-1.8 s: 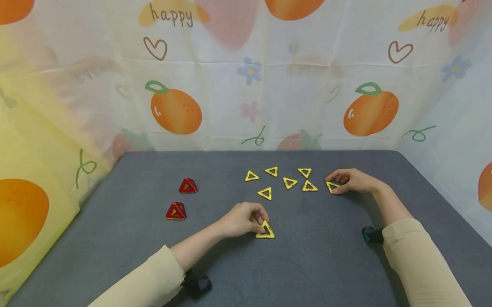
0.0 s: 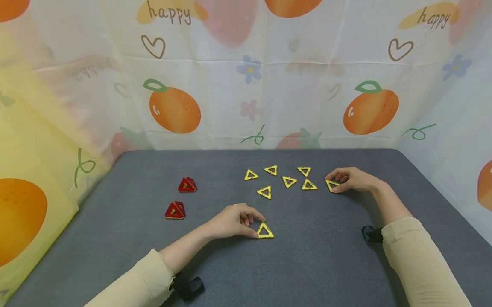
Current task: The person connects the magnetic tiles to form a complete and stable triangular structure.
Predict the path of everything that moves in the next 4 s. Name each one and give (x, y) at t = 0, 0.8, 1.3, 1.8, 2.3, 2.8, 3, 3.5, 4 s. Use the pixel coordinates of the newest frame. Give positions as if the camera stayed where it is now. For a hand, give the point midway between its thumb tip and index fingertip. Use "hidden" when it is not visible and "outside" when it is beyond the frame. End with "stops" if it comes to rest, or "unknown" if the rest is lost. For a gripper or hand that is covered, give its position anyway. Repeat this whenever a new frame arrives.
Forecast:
yellow and red triangular magnetic tile: (332, 186) (335, 187) (313, 186) (280, 210) (271, 225) stops
right hand: (322, 185) (327, 184) (308, 183) (277, 208) (267, 223) (263, 228) stops

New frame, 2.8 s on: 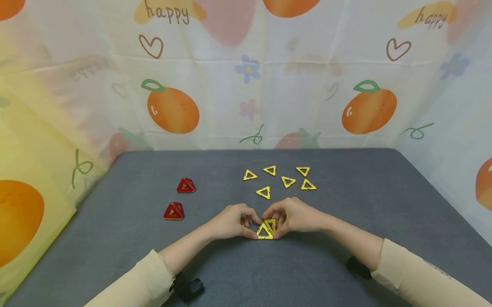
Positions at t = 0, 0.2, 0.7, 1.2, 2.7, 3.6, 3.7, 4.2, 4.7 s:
yellow and red triangular magnetic tile: (264, 193) (264, 193) (264, 193) (264, 193) (264, 193) (262, 193) (262, 193) (257, 196) (252, 208)
left hand: (255, 231) (255, 231) (255, 231) (254, 230) (264, 188) (259, 191) (258, 191) (255, 193) (250, 207)

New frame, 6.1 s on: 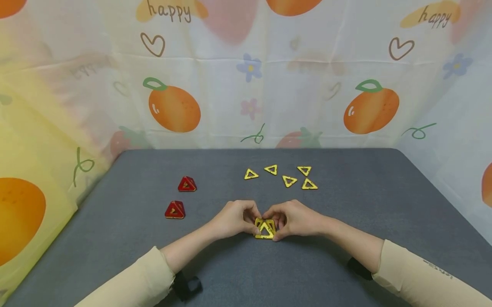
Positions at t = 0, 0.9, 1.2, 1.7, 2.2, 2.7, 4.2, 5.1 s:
left hand: (256, 226) (260, 228) (260, 229) (259, 230) (257, 229) (252, 220) (246, 171) (245, 178)

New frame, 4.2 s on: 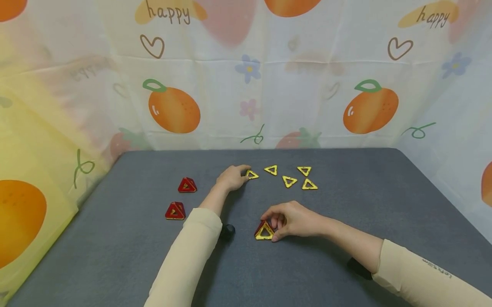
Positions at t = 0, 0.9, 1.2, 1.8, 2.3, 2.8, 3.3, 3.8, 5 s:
yellow and red triangular magnetic tile: (251, 176) (247, 179) (249, 179) (261, 175) (269, 189) (267, 213) (266, 227) stops
left hand: (246, 172) (245, 178) (249, 182) (258, 176) (264, 185) (262, 208) (263, 222) (263, 225) (259, 230)

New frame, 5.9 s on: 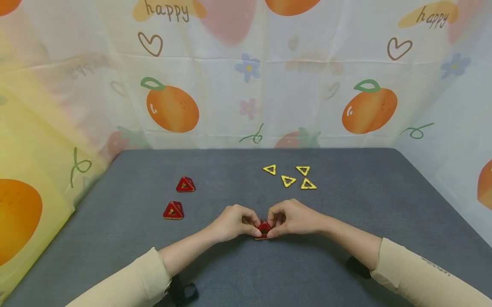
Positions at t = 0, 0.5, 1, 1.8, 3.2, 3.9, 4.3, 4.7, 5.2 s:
yellow and red triangular magnetic tile: (262, 236) (251, 216) (226, 183) (208, 183) hidden (211, 185) stops
yellow and red triangular magnetic tile: (268, 227) (255, 208) (230, 176) (212, 176) hidden (215, 180) stops
yellow and red triangular magnetic tile: (263, 230) (251, 210) (226, 178) (208, 178) hidden (211, 182) stops
left hand: (256, 231) (245, 210) (220, 178) (201, 178) (235, 173) (252, 192) (257, 173) (270, 166) (270, 168)
right hand: (265, 233) (253, 213) (228, 179) (210, 179) (237, 164) (304, 176) (304, 182) stops

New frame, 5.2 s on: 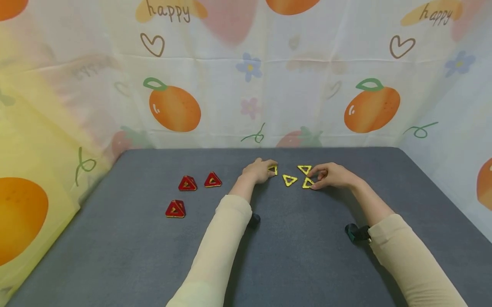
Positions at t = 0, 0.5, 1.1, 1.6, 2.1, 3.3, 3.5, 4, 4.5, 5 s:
yellow triangular magnetic tile: (272, 169) (271, 172) (268, 184) (259, 214) (274, 233) stops
yellow triangular magnetic tile: (308, 184) (308, 184) (308, 184) (308, 184) (310, 185) (304, 190) (295, 196) (282, 222) (280, 228) (280, 229)
left hand: (272, 168) (266, 170) (265, 178) (257, 207) (269, 226) (267, 232) stops
right hand: (304, 182) (305, 182) (306, 183) (307, 184) (307, 184) (300, 187) (290, 193) (277, 220) (275, 228) (272, 232)

